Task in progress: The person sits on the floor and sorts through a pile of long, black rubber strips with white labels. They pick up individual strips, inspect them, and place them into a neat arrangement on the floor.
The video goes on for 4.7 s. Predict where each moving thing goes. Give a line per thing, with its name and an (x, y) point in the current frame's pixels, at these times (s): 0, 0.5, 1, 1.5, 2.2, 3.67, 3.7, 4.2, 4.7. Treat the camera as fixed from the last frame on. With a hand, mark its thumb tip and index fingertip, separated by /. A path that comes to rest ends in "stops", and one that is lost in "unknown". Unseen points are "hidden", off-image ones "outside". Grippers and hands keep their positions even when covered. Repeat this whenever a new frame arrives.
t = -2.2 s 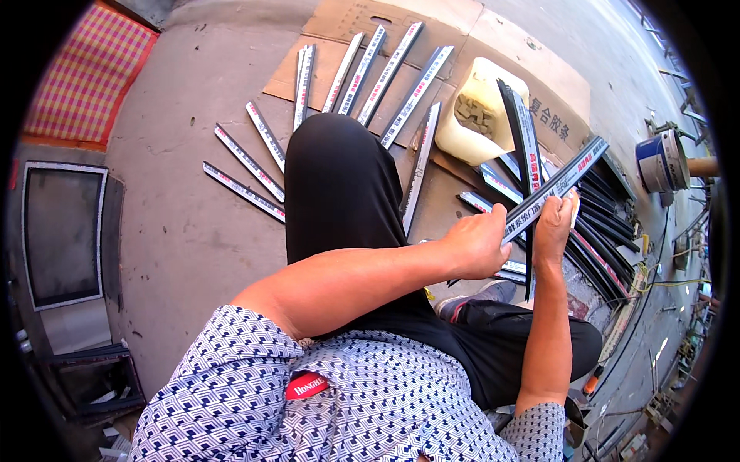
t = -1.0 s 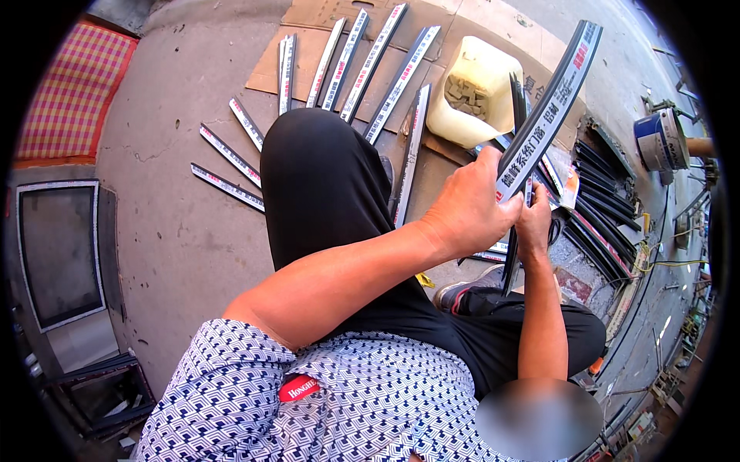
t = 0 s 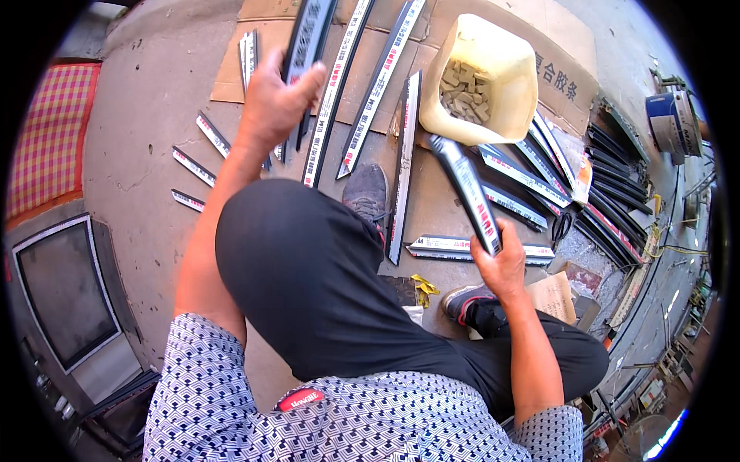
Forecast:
black strip with white label: (310, 35) (353, 76) (350, 81) (345, 87) (346, 87) (235, 145) (234, 147) (212, 186) (214, 186)
pair of short labeled black strips: (469, 199) (428, 221) (421, 221) (420, 224) (433, 219) (422, 186) (423, 186) (429, 194) (425, 201)
left hand: (323, 67)/(311, 64) (354, 126)/(338, 114) (350, 134)/(335, 122) (350, 134)/(335, 125) (352, 147)/(330, 135) (270, 174)/(252, 178) (268, 175)/(249, 180) (249, 199)/(237, 210) (260, 186)/(242, 188)
right hand: (475, 240)/(491, 224) (444, 252)/(457, 233) (436, 251)/(449, 233) (435, 254)/(447, 236) (442, 253)/(452, 235) (442, 235)/(452, 222) (442, 235)/(453, 223) (443, 231)/(454, 220) (438, 236)/(449, 219)

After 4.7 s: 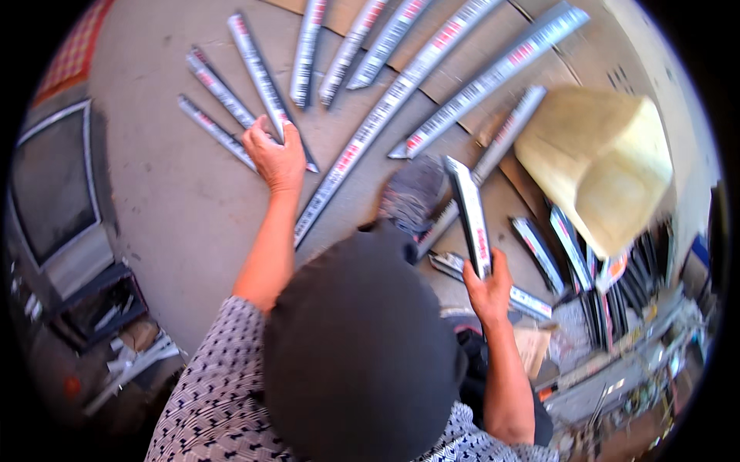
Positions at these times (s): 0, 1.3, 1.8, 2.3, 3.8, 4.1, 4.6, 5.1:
pair of short labeled black strips: (472, 219) (464, 235) (454, 235) (450, 236) (495, 243) (500, 255) (510, 260) (506, 258)
pair of longer labeled black strips: (509, 295) (509, 295) (509, 295) (509, 295) (509, 295) (541, 303) (548, 310) (545, 329)
left hand: (288, 125)/(264, 119) (423, 226)/(431, 196) (411, 229)/(423, 194) (405, 230)/(423, 193) (426, 212)/(429, 190) (445, 221)/(456, 200) (462, 235)/(478, 218) (462, 237)/(480, 222)
right hand: (468, 264)/(486, 251) (477, 267)/(493, 245) (482, 261)/(484, 251) (481, 261)/(482, 256) (515, 292)/(501, 297) (490, 274)/(481, 281) (493, 277)/(492, 279) (507, 302)/(506, 304)

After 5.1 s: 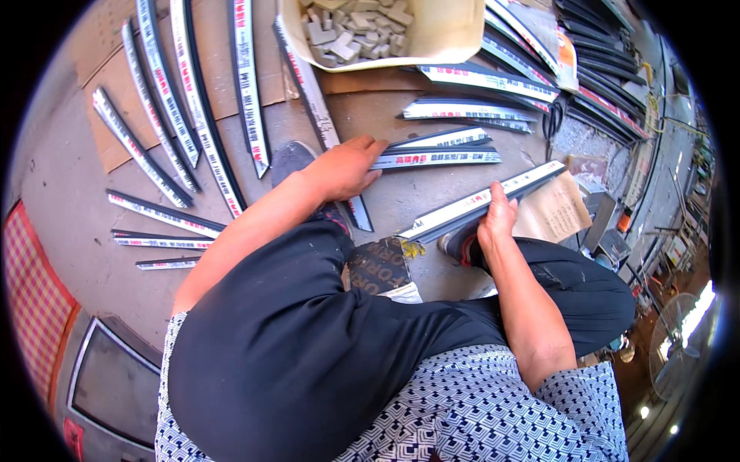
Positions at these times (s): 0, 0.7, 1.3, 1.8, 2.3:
pair of short labeled black strips: (430, 152) (398, 166) stops
pair of longer labeled black strips: (486, 201) (522, 174) (554, 185) (570, 196) (561, 177)
left hand: (377, 173)/(383, 145) (311, 132)/(311, 121) outside/(243, 452) (473, 316)/(449, 273) (494, 313)/(464, 283)
right hand: (492, 181)/(497, 182) (518, 167)/(525, 161) (565, 187)/(553, 169) (595, 211)/(558, 183) (571, 161)/(550, 150)

